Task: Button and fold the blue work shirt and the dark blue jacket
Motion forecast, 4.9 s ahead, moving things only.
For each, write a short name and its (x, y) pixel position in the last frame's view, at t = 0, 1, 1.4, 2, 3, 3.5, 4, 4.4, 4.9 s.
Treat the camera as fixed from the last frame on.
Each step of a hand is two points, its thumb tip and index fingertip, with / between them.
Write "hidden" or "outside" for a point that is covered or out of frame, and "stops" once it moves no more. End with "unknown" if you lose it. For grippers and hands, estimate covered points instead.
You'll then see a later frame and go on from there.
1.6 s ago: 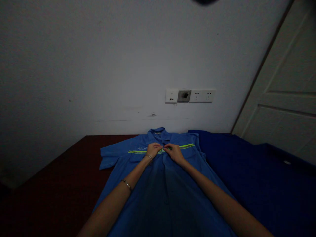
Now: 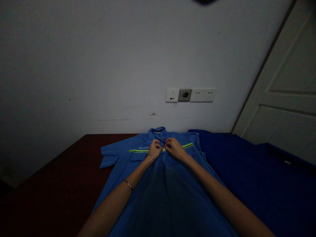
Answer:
left hand: (163, 148)/(160, 143) (163, 145)/(159, 145) (163, 146)/(159, 144) (161, 146)/(159, 143) (164, 148)/(164, 148) (163, 149)/(164, 148) (163, 147)/(164, 150) (162, 148)/(164, 149) (162, 147)/(164, 147)
right hand: (166, 146)/(165, 147) (165, 147)/(164, 149) (165, 147)/(164, 148) (165, 147)/(164, 148) (169, 143)/(164, 137) (165, 147)/(161, 143) (166, 147)/(162, 144) (166, 147)/(161, 143) (165, 147)/(163, 145)

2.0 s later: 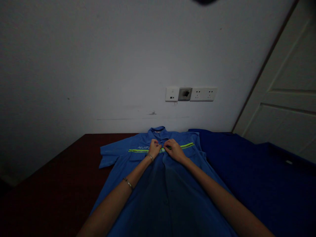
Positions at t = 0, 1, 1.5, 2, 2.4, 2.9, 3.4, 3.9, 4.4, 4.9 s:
left hand: (161, 146)/(159, 143) (163, 148)/(164, 148) (163, 149)/(164, 148) (163, 147)/(164, 149) (162, 148)/(164, 149) (162, 146)/(164, 147) (162, 146)/(164, 144) (164, 147)/(165, 145) stops
right hand: (165, 147)/(164, 148) (169, 143)/(164, 137) (165, 146)/(161, 143) (166, 147)/(161, 143) (166, 147)/(161, 142) (165, 146)/(163, 145) (165, 145)/(163, 144) (166, 145)/(165, 145) (165, 144)/(166, 147) (166, 147)/(165, 149)

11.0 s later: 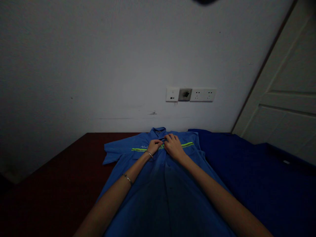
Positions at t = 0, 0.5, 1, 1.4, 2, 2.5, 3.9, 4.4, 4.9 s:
left hand: (162, 143)/(164, 144) (162, 144)/(164, 144) (163, 140)/(163, 140) (164, 142)/(164, 143) (162, 143)/(163, 143) (160, 142)/(162, 142) (147, 138)/(146, 136) (130, 152)/(134, 151) (137, 161)/(140, 159)
right hand: (165, 144)/(164, 144) (166, 146)/(164, 146) (167, 144)/(166, 144) (165, 144)/(166, 147) (164, 144)/(165, 147) (166, 143)/(166, 144) (176, 147)/(176, 142) (146, 160)/(144, 159) (147, 150)/(143, 149)

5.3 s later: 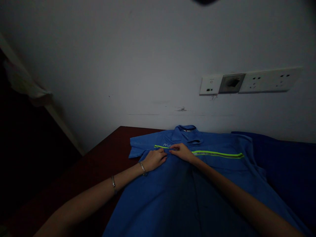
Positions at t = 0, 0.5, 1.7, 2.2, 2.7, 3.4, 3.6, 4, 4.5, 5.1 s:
left hand: (166, 159)/(167, 158) (165, 153)/(166, 154) (165, 154)/(168, 156) (165, 154)/(166, 158) (168, 154)/(166, 157) (167, 152)/(165, 157) (166, 151)/(164, 157) (167, 151)/(165, 157) (166, 150)/(166, 158) (167, 155)/(169, 155)

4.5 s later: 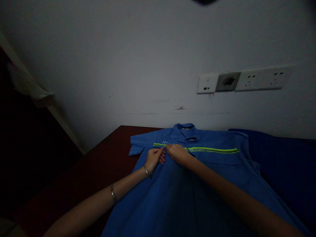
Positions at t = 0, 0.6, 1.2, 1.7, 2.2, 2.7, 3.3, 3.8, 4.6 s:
left hand: (164, 146)/(164, 154) (166, 151)/(168, 152) (166, 154)/(166, 153) (165, 152)/(166, 152) (166, 151)/(166, 152) (166, 150)/(167, 150) (166, 148)/(166, 147) stops
right hand: (168, 151)/(167, 151) (168, 151)/(166, 150) (168, 151)/(165, 149) (167, 151)/(164, 146) (168, 148)/(166, 147) (169, 149)/(168, 149) (169, 149)/(169, 151) (167, 144)/(167, 147) (168, 148)/(168, 149)

